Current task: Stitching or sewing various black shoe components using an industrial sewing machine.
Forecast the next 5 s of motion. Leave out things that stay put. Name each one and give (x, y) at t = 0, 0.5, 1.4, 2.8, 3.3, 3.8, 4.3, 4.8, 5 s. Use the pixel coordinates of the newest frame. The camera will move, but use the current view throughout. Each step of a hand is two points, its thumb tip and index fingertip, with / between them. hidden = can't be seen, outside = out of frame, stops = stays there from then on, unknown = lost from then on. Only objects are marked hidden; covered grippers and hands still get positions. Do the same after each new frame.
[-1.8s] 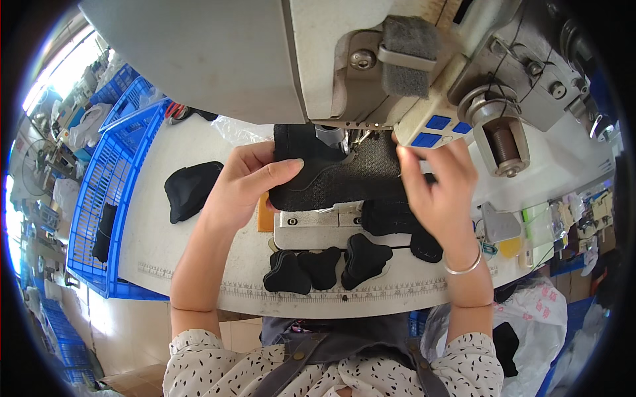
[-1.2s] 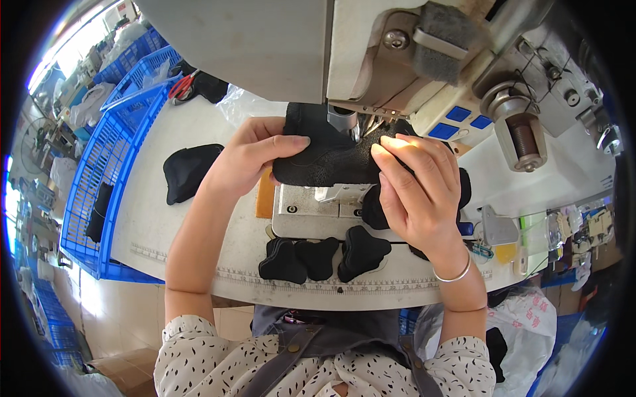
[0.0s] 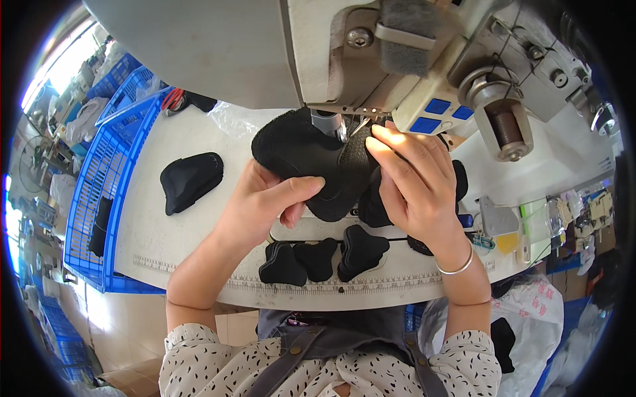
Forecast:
black mesh shoe tongue with stitched overlay: (316, 162) (330, 167) (327, 163) (323, 153) (192, 180) stops
black mesh shoe tongue panel: (371, 206) hidden hidden hidden (390, 192) (399, 182) (455, 176) (347, 198) (346, 195)
left hand: (318, 180)/(317, 183) (338, 185)/(334, 195) (345, 185)/(345, 186) (329, 155)/(330, 175) (168, 169)/(164, 183) (316, 260)/(314, 238) (321, 261)/(321, 250) (339, 249)/(330, 236) (334, 232)/(304, 180)
right hand: (393, 164)/(381, 144) (403, 170)/(380, 150) (404, 170)/(379, 149) (389, 171)/(375, 143) (416, 178)/(423, 163) (398, 182)/(415, 148) (468, 197)/(473, 187) (374, 246)/(385, 235) (365, 254)/(381, 237)

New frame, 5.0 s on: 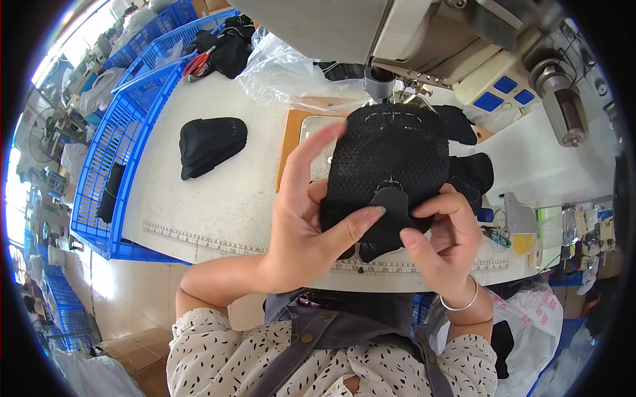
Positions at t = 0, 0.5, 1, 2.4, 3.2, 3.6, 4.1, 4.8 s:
black mesh shoe tongue panel: (387, 169) (380, 182) (377, 186) (361, 182) (363, 147) (376, 133) (377, 135) (377, 128)
small black bell-shaped overlay patch: (390, 222) (385, 234) (379, 236) (390, 216) (379, 163) (389, 120) (395, 121) (405, 120)
left hand: (376, 205)/(348, 147) (383, 219)/(382, 215) (386, 220)/(380, 221) (363, 173)/(372, 178) (360, 128)/(363, 123) (378, 97)/(387, 85) (377, 97)/(386, 84) (370, 128)/(363, 119)
right hand: (401, 233)/(419, 217) (400, 237)/(418, 235) (397, 243)/(412, 239) (413, 232)/(422, 227) (412, 170)/(412, 189) (414, 152)/(418, 175) (412, 152)/(417, 177) (411, 147)/(424, 178)

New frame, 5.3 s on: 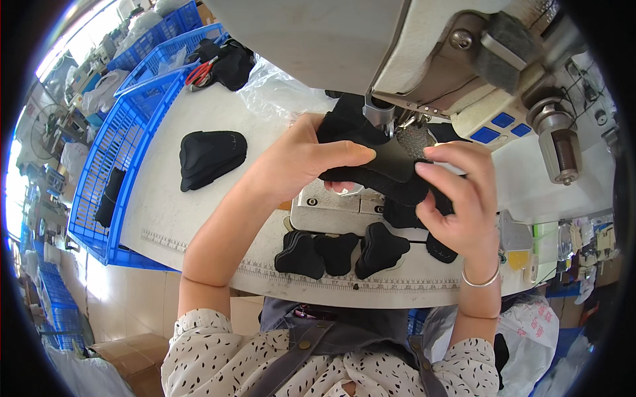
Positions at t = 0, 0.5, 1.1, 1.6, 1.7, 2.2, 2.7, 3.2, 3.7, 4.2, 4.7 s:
black mesh shoe tongue panel: (373, 149) (374, 149) (376, 151) (376, 149) (376, 149) (375, 145) (371, 139) (366, 135) (363, 136) (353, 131) (347, 130)
small black bell-shaped overlay patch: (385, 157) (384, 156) (386, 158) (385, 156) (384, 154) (377, 152) (371, 137) (369, 132) (367, 131) (361, 130) (352, 121)
left hand: (368, 155)/(357, 147) (370, 149)/(358, 154) (377, 160)/(354, 147) (370, 149)/(359, 152) (369, 148)/(361, 147) (365, 132)/(358, 130) (361, 110)/(354, 104) (365, 89)/(355, 83) (353, 116)/(343, 118) (351, 118)/(348, 113) (353, 127)/(349, 138)
right hand: (435, 185)/(431, 161) (414, 185)/(413, 171) (418, 184)/(418, 170) (418, 181)/(417, 172) (416, 180)/(416, 172) (405, 185)/(402, 169) (396, 175)/(395, 161) (398, 170)/(399, 149) (405, 168)/(400, 145) (410, 171)/(403, 147) (411, 170)/(402, 149)

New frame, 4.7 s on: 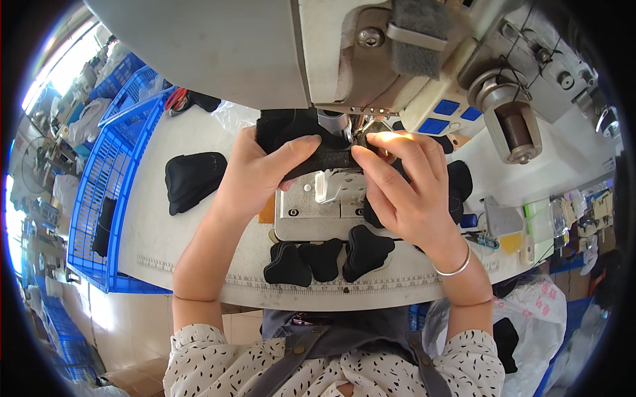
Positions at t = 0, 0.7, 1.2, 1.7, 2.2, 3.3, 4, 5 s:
black mesh shoe tongue panel: (310, 141) (306, 138) (297, 157) (307, 171) (304, 172) (303, 161) (299, 135) (290, 142)
small black bell-shaped overlay patch: (313, 132) (308, 129) (310, 144) (320, 165) (323, 164) (326, 157) (314, 125) (304, 123)
left hand: (314, 137)/(313, 148) (313, 138)/(316, 145) (323, 164)/(328, 153) (343, 176)/(346, 175) (335, 189)/(336, 184) (340, 173)/(339, 181) (333, 144)/(337, 154) (328, 138)/(336, 148)
right hand: (380, 171)/(365, 151) (382, 171)/(371, 149) (385, 171)/(375, 148) (384, 173)/(375, 149) (376, 198)/(376, 193) (379, 196)/(377, 188) (376, 172)/(370, 160) (385, 167)/(375, 148)

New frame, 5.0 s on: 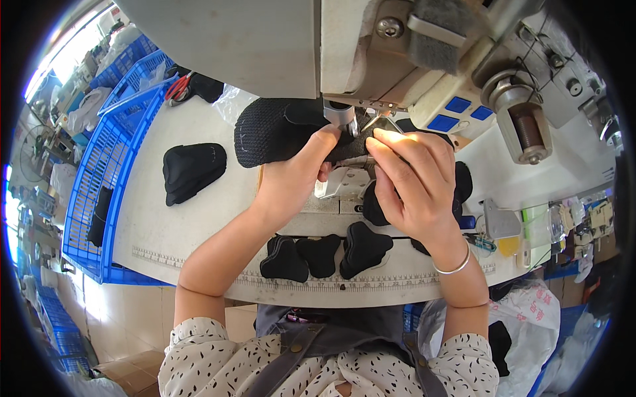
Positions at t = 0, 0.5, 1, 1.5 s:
black mesh shoe tongue panel: (293, 134) (285, 151) (310, 175) (314, 176)
small black bell-shaped overlay patch: (308, 116) (311, 127) (317, 150) (320, 153)
left hand: (331, 131)/(338, 142) (321, 149)/(326, 147) (308, 167)/(313, 154) (315, 168)/(323, 153)

